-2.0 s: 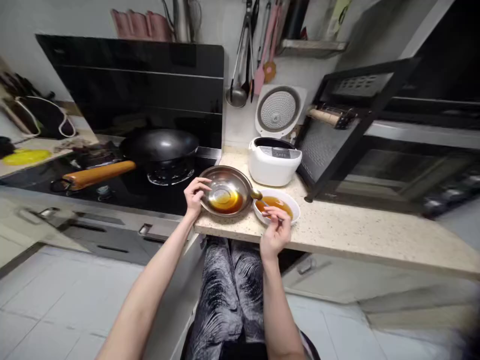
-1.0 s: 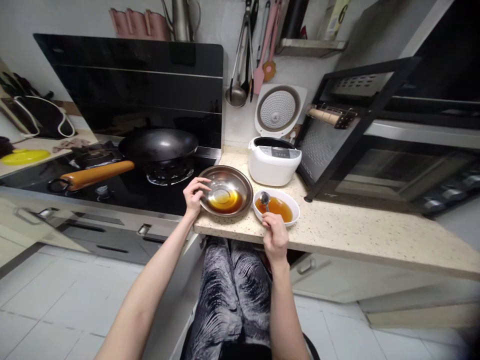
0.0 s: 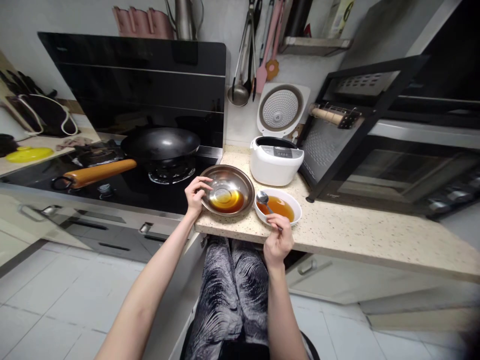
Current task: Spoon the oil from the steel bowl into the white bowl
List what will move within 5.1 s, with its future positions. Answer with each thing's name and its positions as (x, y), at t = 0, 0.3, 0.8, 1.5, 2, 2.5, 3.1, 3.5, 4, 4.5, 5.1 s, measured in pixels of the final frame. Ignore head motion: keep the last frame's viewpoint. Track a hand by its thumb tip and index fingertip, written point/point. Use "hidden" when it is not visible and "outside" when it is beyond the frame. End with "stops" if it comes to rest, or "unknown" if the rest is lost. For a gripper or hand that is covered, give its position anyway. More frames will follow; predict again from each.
metal spoon: (266, 204) (243, 207) (239, 207) (242, 204) (244, 205) (245, 204) (269, 203) stops
right hand: (274, 224)/(268, 223) (251, 220)/(245, 222) (249, 216)/(242, 217) (256, 216)/(250, 217) (260, 215)/(253, 216) (262, 215)/(255, 217) (286, 218)/(278, 218) (282, 220)/(276, 219) (270, 222)/(262, 220) (267, 225)/(256, 221) (269, 226)/(257, 222)

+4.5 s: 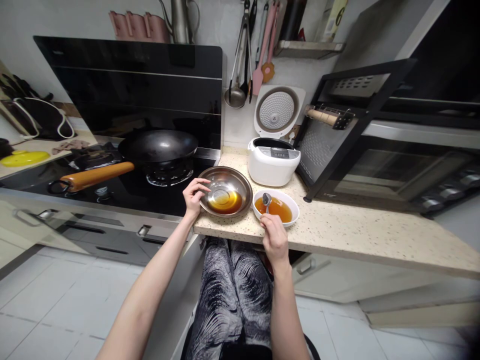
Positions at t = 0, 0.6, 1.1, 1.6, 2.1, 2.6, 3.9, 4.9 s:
metal spoon: (267, 204) (269, 206) (248, 205) (241, 208) (239, 207) (240, 206) (270, 204) (267, 205)
right hand: (265, 225)/(254, 221) (267, 226)/(255, 222) (259, 220)/(252, 222) (249, 216)/(243, 216) (247, 216)/(242, 215) (253, 217)/(246, 217) (282, 220)/(276, 218) (271, 225)/(262, 221)

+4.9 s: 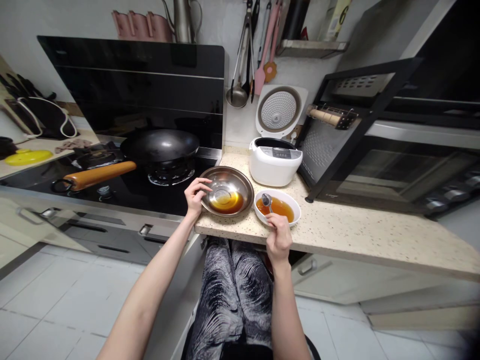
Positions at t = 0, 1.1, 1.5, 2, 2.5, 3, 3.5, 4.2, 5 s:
metal spoon: (269, 205) (238, 209) (236, 209) (239, 207) (243, 205) (249, 204) (268, 204) (269, 205) (272, 206)
right hand: (272, 225)/(264, 221) (251, 217)/(244, 217) (252, 217)/(246, 218) (256, 217)/(250, 218) (260, 217)/(254, 217) (267, 217)/(261, 217) (287, 219)/(280, 218) (274, 222)/(267, 219) (281, 225)/(274, 221)

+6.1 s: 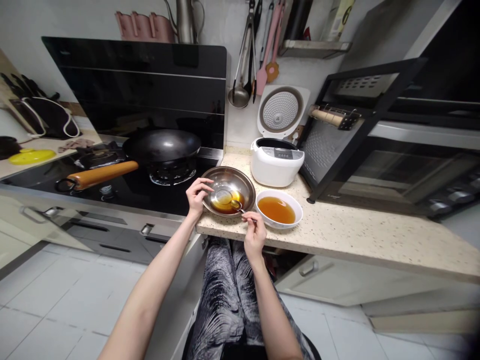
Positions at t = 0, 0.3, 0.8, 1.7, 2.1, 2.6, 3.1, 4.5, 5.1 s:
metal spoon: (239, 208) (239, 208) (239, 209) (252, 203) (272, 202) (278, 205) (275, 205) (241, 208) (240, 207)
right hand: (251, 218)/(244, 218) (250, 217)/(243, 218) (253, 218)/(246, 219) (269, 217)/(263, 217) (290, 219)/(283, 217) (282, 225)/(274, 221) (274, 230)/(264, 228) (251, 219)/(244, 219) (249, 218)/(243, 218)

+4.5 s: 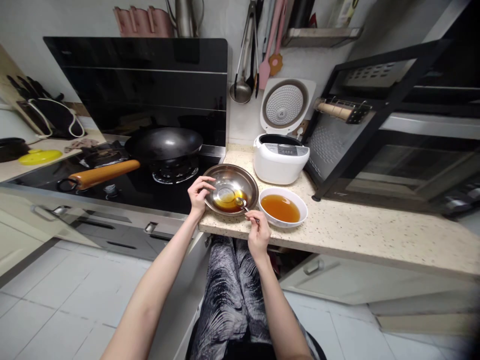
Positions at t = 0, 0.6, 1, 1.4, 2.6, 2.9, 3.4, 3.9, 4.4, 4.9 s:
metal spoon: (244, 206) (243, 206) (240, 207) (243, 205) (279, 205) (273, 205) (274, 204) (255, 203) (245, 208) (242, 206)
right hand: (254, 218)/(247, 217) (252, 217)/(245, 217) (256, 217)/(249, 218) (259, 219)/(252, 219) (291, 222)/(285, 219) (277, 224)/(269, 220) (275, 227)/(263, 221) (270, 220)/(263, 219) (255, 216)/(247, 215) (254, 216)/(247, 215)

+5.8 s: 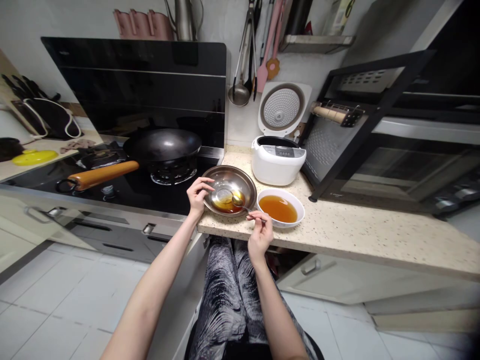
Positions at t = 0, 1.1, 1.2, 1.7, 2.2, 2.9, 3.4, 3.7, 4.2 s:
metal spoon: (243, 207) (259, 205) (263, 203) (274, 205) (271, 205) (258, 206) (242, 209) stops
right hand: (260, 217)/(253, 217) (276, 217)/(270, 217) (282, 218)/(276, 218) (284, 221)/(279, 218) (273, 225)/(262, 220) (273, 224)/(266, 221) (254, 218)/(247, 217) stops

